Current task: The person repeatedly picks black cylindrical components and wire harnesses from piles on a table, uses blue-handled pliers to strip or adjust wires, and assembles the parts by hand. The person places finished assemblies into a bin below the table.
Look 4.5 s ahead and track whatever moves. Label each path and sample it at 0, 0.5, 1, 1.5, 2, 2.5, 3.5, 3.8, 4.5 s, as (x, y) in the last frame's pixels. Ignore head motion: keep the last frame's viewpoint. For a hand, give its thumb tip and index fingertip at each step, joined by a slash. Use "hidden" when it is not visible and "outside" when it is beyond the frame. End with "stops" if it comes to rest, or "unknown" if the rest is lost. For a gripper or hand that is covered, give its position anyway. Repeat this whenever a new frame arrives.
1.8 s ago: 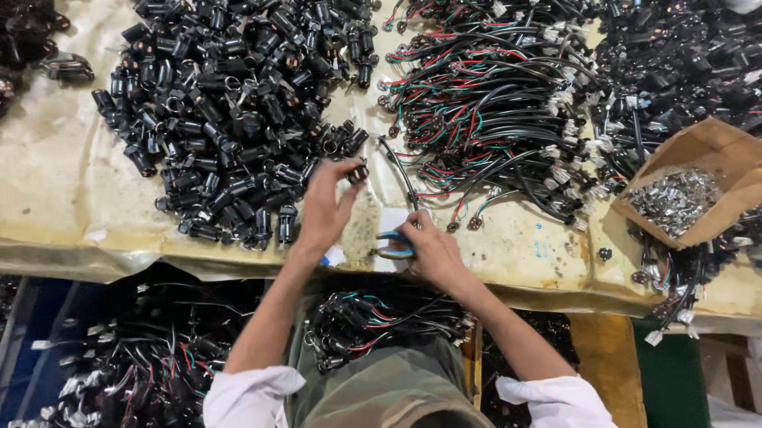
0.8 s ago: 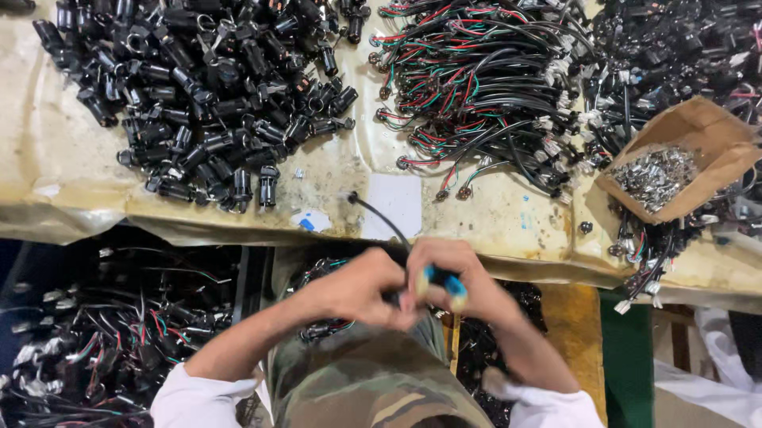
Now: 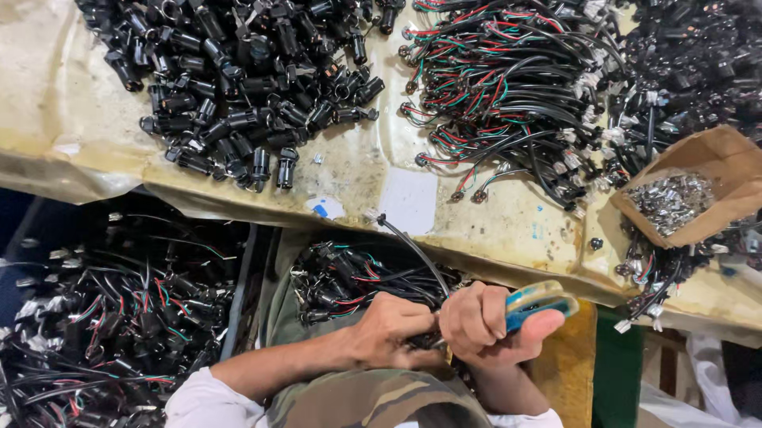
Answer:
blue-handled pliers: (530, 307) (546, 233) (428, 177) (441, 187) (698, 137) (407, 226) (536, 289) (451, 262) (509, 270)
black cylindrical switch: (423, 338) (376, 345) hidden hidden hidden hidden hidden hidden hidden
black wire harness with red and green leads: (420, 256) (438, 313) hidden hidden hidden hidden hidden hidden hidden
black cylindrical switch: hidden hidden hidden hidden hidden (375, 105) (415, 267) (401, 274) (408, 267)
black wire harness with red and green leads: hidden hidden hidden hidden hidden (444, 170) (498, 216) (453, 210) (475, 283)
black wire harness with red and green leads: hidden hidden (494, 157) (516, 171) (495, 178) stops
left hand: (438, 355)/(425, 332) (378, 381)/(401, 372) (331, 142)/(322, 114) (387, 144)/(378, 116) (583, 5)/outside (389, 119)/(377, 91) (425, 288)/(434, 270) (421, 296)/(422, 274) (431, 287)/(433, 272)
right hand: (562, 315)/(504, 329) (529, 235)/(507, 249) (430, 196)/(432, 174) (442, 196)/(444, 183) (649, 131)/(632, 144) (402, 227)/(414, 210) (457, 286)/(473, 267) (414, 278)/(424, 259) (480, 318)/(473, 282)

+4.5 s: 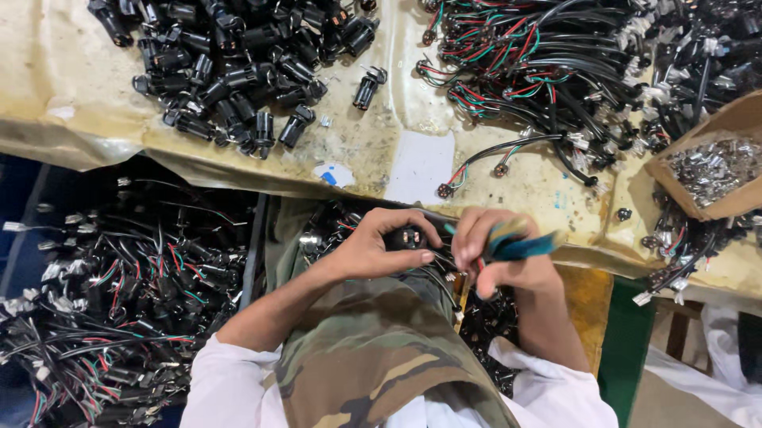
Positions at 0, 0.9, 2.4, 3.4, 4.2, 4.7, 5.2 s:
blue-handled pliers: (514, 243) (447, 242) (442, 182) (432, 188) (517, 206) (442, 222) (551, 283)
black cylindrical switch: (406, 238) (398, 251) hidden hidden hidden hidden hidden
black wire harness with red and green leads: (476, 256) (420, 176) hidden hidden hidden hidden hidden
black cylindrical switch: (368, 89) (368, 89) (368, 89) (391, 186) (407, 212) (400, 231) (430, 302)
black wire harness with red and green leads: (500, 146) (500, 146) (500, 146) (500, 146) (527, 145) (449, 165) (466, 221)
left hand: (430, 259)/(432, 243) (410, 272)/(409, 253) (374, 191)/(380, 164) (384, 176)/(399, 191) (428, 225)/(432, 210) (417, 247)/(404, 231) (443, 322)/(437, 293)
right hand: (481, 293)/(474, 255) (429, 250)/(423, 236) (438, 181)/(437, 166) (432, 199)/(433, 176) (450, 196)/(468, 188) (406, 217)/(426, 213) (584, 319)/(503, 309)

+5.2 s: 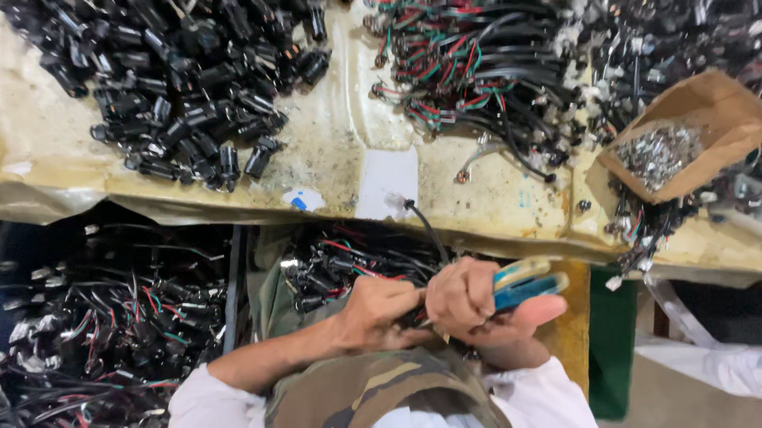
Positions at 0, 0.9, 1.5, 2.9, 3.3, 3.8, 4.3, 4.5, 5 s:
blue-handled pliers: (522, 285) (420, 105) (401, 181) (492, 261) (490, 138) (411, 161) (413, 175) (479, 146) (501, 235)
black cylindrical switch: hidden hidden (295, 154) (404, 307) (329, 309) hidden hidden hidden hidden
black wire harness with red and green leads: hidden hidden (457, 154) (402, 228) (377, 323) hidden hidden hidden hidden
black cylindrical switch: hidden hidden hidden hidden hidden hidden (325, 156) (347, 188) (381, 231)
black wire harness with red and green leads: hidden hidden hidden hidden hidden (462, 134) (460, 133) (467, 141) (494, 170)
left hand: (428, 334)/(419, 305) (363, 310)/(376, 285) (308, 169)/(286, 150) (421, 318)/(408, 305) (355, 328)/(374, 314) (261, 140)/(251, 110) (342, 169)/(326, 142) (368, 202)/(345, 176) (398, 252)/(403, 227)
right hand: (554, 318)/(481, 315) (423, 117)/(440, 102) (405, 197)/(407, 169) (504, 274)/(464, 291) (450, 136)/(457, 145) (418, 177)/(417, 154) (404, 178)/(422, 173) (460, 146)/(460, 145) (426, 232)/(440, 217)

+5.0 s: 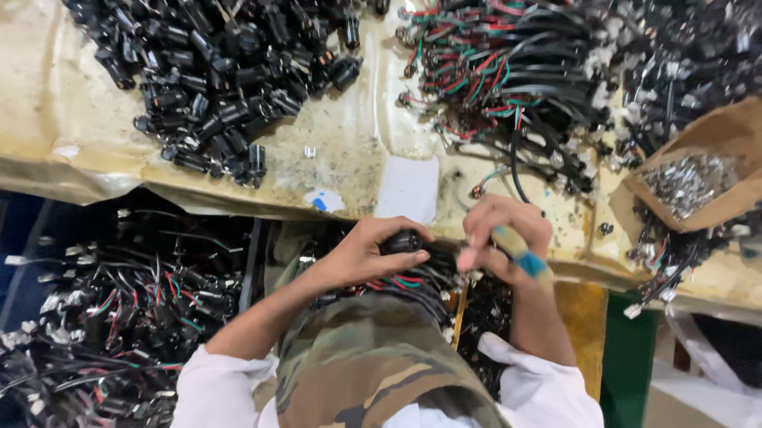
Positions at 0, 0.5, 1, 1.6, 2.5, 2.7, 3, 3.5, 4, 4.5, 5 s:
blue-handled pliers: (522, 254) (469, 266) (493, 276) (516, 130) (465, 237) (472, 244) (449, 248) (436, 232) (445, 251) (492, 288) (627, 390)
black cylindrical switch: (402, 241) (401, 268) (420, 301) hidden hidden hidden hidden hidden hidden hidden hidden
black wire harness with red and green leads: (519, 190) (418, 214) (420, 226) hidden hidden hidden hidden hidden hidden hidden hidden
black wire harness with red and green leads: hidden hidden hidden (487, 127) (445, 194) (443, 195) (443, 203) (447, 199) (449, 202) (475, 228) (582, 373)
left hand: (418, 263)/(424, 239) (415, 282)/(413, 264) (440, 317)/(432, 300) (375, 319)/(397, 286) (400, 238)/(399, 215) (408, 252)/(405, 219) (392, 241)/(397, 214) (390, 236)/(399, 211) (395, 228)/(394, 208) (429, 234)/(439, 216) (508, 170)/(507, 165)
right hand: (447, 246)/(462, 232) (423, 277)/(441, 252) (494, 286)/(470, 292) (481, 134)/(491, 130) (423, 223)/(433, 217) (419, 229)/(431, 225) (411, 234)/(422, 230) (408, 233)/(419, 224) (420, 223)/(431, 224) (465, 262)/(478, 256) (611, 378)/(629, 377)

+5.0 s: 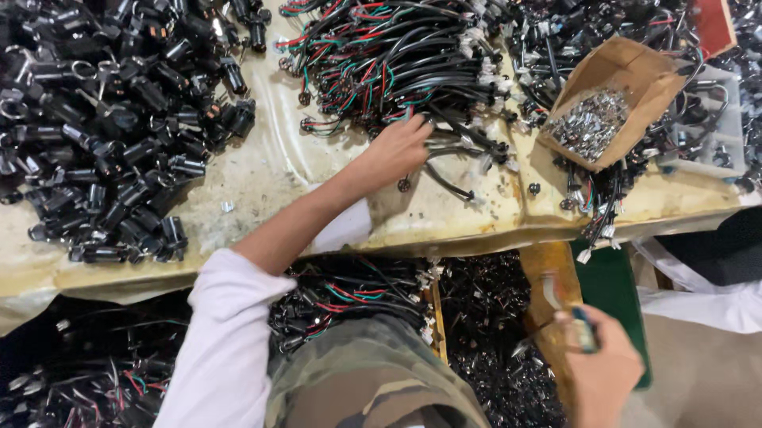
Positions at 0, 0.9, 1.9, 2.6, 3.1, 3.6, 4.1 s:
blue-handled pliers: (583, 329) (435, 175) (443, 130) (376, 197) (416, 161) (403, 183) (479, 227)
black wire harness with red and green leads: (446, 151) (444, 153) (467, 105) (387, 169) hidden hidden hidden
bunch of black wire harnesses: (399, 67) (393, 59) (391, 35) (397, 50) (402, 99) (409, 91) (401, 105)
left hand: (416, 157)/(414, 152) (429, 118)/(459, 78) (412, 88)/outside (415, 104)/(425, 39) (401, 147)/(415, 84) (424, 49)/(433, 34) (406, 172)/(409, 130)
right hand: (567, 322)/(583, 316) (432, 177)/(438, 164) (436, 141)/(443, 116) (377, 192)/(372, 178) (408, 150)/(416, 143) (399, 177)/(400, 162) (457, 226)/(469, 215)

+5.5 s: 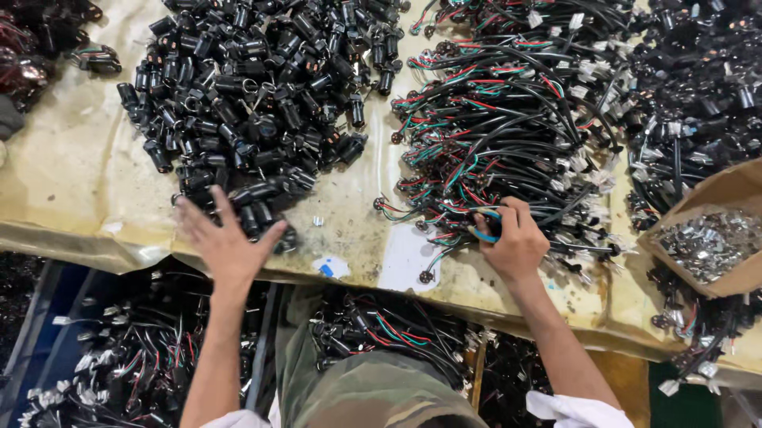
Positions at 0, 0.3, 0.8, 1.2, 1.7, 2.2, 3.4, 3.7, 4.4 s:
blue-handled pliers: (486, 225) (490, 223) (513, 216) (526, 216) (515, 224) (492, 242) (393, 247) (406, 255) (460, 326)
heap of black cylindrical switches: (256, 105) (261, 92) (255, 81) (272, 74) (281, 97) (279, 113) (224, 167) stops
black cylindrical switch: hidden hidden hidden hidden hidden hidden (332, 222) (365, 252) (390, 320)
black wire harness with red and green leads: hidden hidden hidden hidden hidden hidden (470, 225) (470, 225) (429, 278)
left hand: (282, 226)/(217, 184) (355, 189)/(306, 143) outside (425, 48)/(418, 27) (432, 102)/(435, 73) (394, 154)/(407, 137) (319, 211)/(350, 209) (368, 254)/(384, 252) (409, 332)/(408, 314)
right hand: (478, 216)/(498, 210) (484, 213)/(503, 209) (499, 213)/(522, 201) (518, 205)/(537, 198) (495, 208)/(522, 206) (465, 220)/(489, 215) (401, 252)/(394, 234) (402, 258)/(408, 244) (408, 333)/(428, 309)

